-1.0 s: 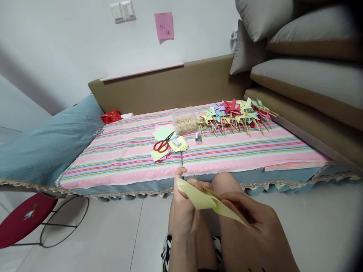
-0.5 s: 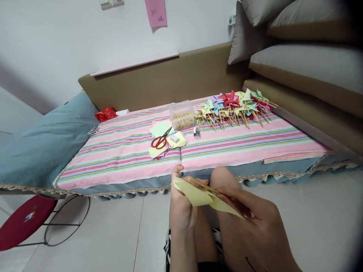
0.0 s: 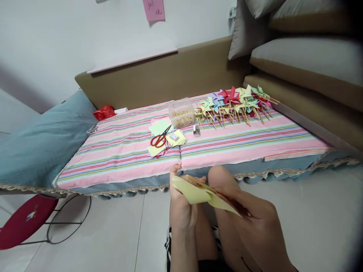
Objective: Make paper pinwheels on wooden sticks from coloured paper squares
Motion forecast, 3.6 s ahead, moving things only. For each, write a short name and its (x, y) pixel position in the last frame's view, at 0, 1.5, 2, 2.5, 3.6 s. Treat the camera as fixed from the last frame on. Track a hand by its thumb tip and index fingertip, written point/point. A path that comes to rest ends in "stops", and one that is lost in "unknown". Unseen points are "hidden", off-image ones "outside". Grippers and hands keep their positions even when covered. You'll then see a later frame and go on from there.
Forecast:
yellow paper pinwheel on a wooden stick: (204, 195) (201, 188) (202, 196) (200, 196) (189, 159)
left hand: (194, 184)/(179, 168) (188, 178)/(178, 170) (180, 191)/(171, 168) (175, 186)/(171, 169) (184, 164)/(173, 163)
right hand: (217, 199)/(211, 189) (219, 197)/(210, 190) (219, 200)/(211, 195) (218, 198)/(211, 193) (222, 195)/(222, 203)

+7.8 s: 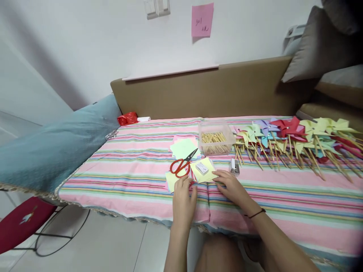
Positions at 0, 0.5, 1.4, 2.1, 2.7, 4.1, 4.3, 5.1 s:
yellow paper square with diagonal cuts: (205, 171) (208, 169) (225, 150) (267, 217) outside outside outside outside
left hand: (193, 187)/(195, 180) (206, 172)/(204, 164) (209, 172)/(201, 159) (245, 207)/(246, 192) unknown
right hand: (218, 183)/(213, 182) (218, 181)/(211, 179) (225, 174)/(221, 161) (304, 248)/(289, 230) outside outside outside outside

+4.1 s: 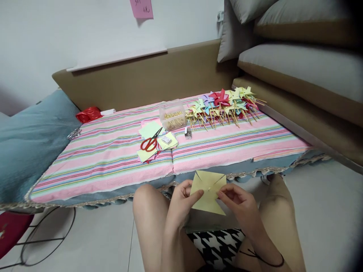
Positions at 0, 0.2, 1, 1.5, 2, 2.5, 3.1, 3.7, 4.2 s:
left hand: (206, 189)/(202, 188) (207, 189)/(202, 186) (209, 188)/(203, 184) (209, 190)/(205, 182) (213, 188)/(206, 181) (212, 189)/(205, 180) (212, 191)/(203, 182) (208, 188)/(199, 181) (212, 190)/(197, 178)
right hand: (217, 192)/(220, 195) (216, 192)/(221, 192) (211, 191)/(220, 194) (212, 192)/(220, 195) (218, 187)/(228, 173) (219, 189)/(232, 172) (218, 190)/(231, 172) (217, 190)/(228, 173) (217, 189)/(227, 172)

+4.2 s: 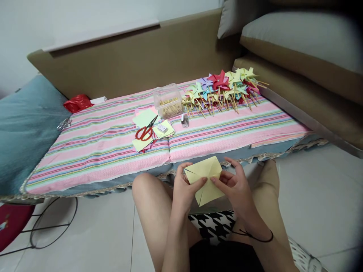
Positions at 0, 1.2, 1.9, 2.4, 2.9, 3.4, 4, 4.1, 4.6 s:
yellow paper square with diagonal cuts: (205, 180) (205, 189) (206, 187) (205, 184) (205, 185) (205, 184) (207, 176) (206, 176) (203, 178)
left hand: (208, 177)/(193, 166) (201, 177)/(193, 166) (206, 178)/(206, 173) (205, 176)/(205, 171) (207, 178)/(203, 170) (209, 180)/(202, 170) (208, 174)/(186, 159) stops
right hand: (213, 177)/(223, 159) (207, 179)/(211, 156) (209, 178)/(213, 155) (208, 175)/(215, 154) (208, 176)/(215, 155) (208, 178)/(214, 156) (212, 170)/(222, 156) (210, 171)/(221, 156) (208, 172)/(219, 156)

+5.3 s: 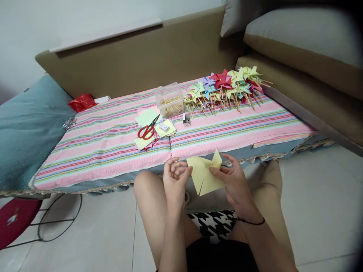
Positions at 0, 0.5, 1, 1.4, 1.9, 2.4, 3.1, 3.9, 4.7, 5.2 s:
yellow paper square with diagonal cuts: (206, 173) (208, 173) (209, 173) (208, 173) (206, 174) (206, 174) (206, 174) (204, 174) (187, 165) (194, 163)
left hand: (191, 166)/(178, 159) (196, 171)/(185, 165) (203, 172)/(198, 171) (209, 175)/(193, 169) (206, 171)/(193, 174) (204, 171)/(191, 173) (204, 169)/(191, 173) (202, 170)/(187, 172) (181, 162)/(166, 160) (190, 165)/(171, 165)
right hand: (211, 167)/(222, 155) (213, 167)/(222, 156) (211, 167)/(222, 156) (210, 170)/(222, 156) (208, 171)/(220, 157) (208, 171)/(220, 157) (208, 170)/(220, 156) (207, 171)/(218, 155) (206, 178)/(199, 175) (200, 172)/(200, 171)

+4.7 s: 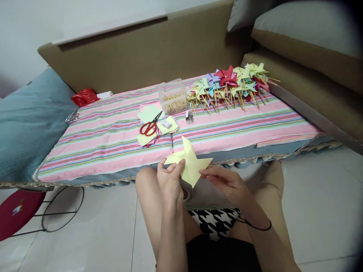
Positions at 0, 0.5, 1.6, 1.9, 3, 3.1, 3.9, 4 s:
yellow paper square with diagonal cuts: (189, 162) (197, 160) (203, 161) (202, 162) (208, 159) (207, 158) (201, 169) (201, 169)
left hand: (184, 159)/(168, 156) (193, 162)/(174, 162) (201, 164)/(180, 164) (197, 164)/(176, 165) (205, 167)/(187, 158) (206, 164)/(188, 159) (200, 167)/(181, 162) (201, 168)/(181, 162)
right hand: (209, 175)/(202, 172) (203, 170)/(203, 169) (205, 166)/(226, 152) (207, 166)/(222, 150) (211, 162)/(223, 150) (210, 161)/(222, 151) (205, 169)/(214, 149) (204, 170)/(214, 150)

